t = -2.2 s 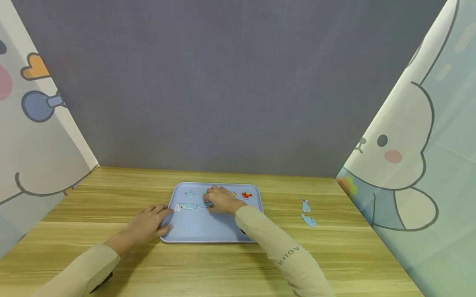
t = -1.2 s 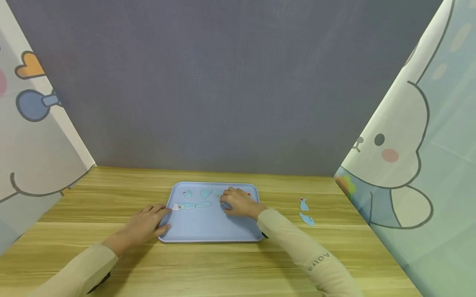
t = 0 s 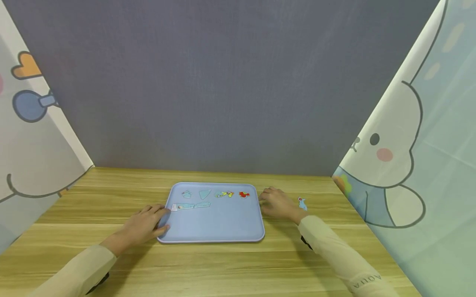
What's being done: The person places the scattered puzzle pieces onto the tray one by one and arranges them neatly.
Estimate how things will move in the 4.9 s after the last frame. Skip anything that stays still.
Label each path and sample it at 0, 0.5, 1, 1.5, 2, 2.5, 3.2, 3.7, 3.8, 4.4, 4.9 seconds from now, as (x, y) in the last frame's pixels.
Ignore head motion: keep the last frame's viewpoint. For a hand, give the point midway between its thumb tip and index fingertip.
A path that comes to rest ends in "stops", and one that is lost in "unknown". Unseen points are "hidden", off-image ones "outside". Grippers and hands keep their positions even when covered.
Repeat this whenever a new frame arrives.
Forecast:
right hand: (261, 209) (281, 210) (294, 215) (303, 221) (306, 224) (306, 224) (307, 224) (307, 224) (307, 224) (308, 225) (303, 223)

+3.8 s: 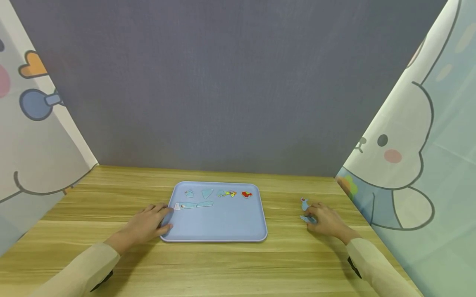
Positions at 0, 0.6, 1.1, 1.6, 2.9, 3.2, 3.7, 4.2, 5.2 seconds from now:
long light blue puzzle piece: (308, 219) (308, 219) (303, 216) (292, 213) (254, 207) (245, 207) (234, 206) (228, 204) (227, 204)
right hand: (310, 225) (311, 226) (306, 224) (295, 218) (254, 212) (244, 213) (233, 211) (227, 209) (224, 209)

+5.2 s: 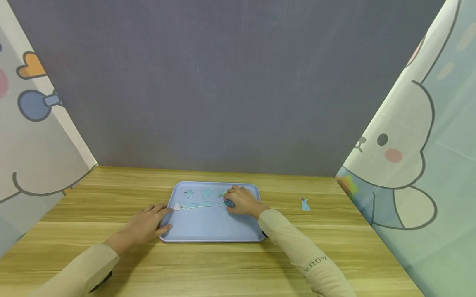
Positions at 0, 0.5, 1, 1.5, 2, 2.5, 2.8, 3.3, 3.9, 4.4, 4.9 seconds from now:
right hand: (224, 209) (224, 209) (229, 210) (242, 210) (257, 208) (275, 208) (284, 209) (298, 210) (304, 210) stops

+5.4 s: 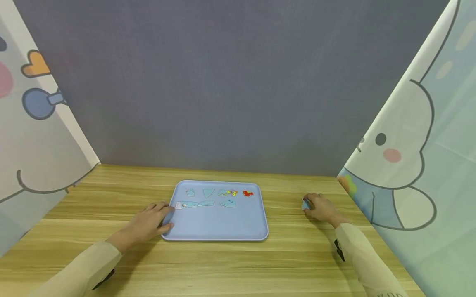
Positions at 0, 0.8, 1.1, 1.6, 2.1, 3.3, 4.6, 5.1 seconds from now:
light blue puzzle piece with red-marked tip: (306, 205) (305, 205) (304, 205) (304, 205) (302, 204) (275, 205) (248, 209) (248, 208)
right hand: (307, 208) (306, 209) (306, 209) (306, 209) (304, 208) (275, 209) (248, 213) (245, 213)

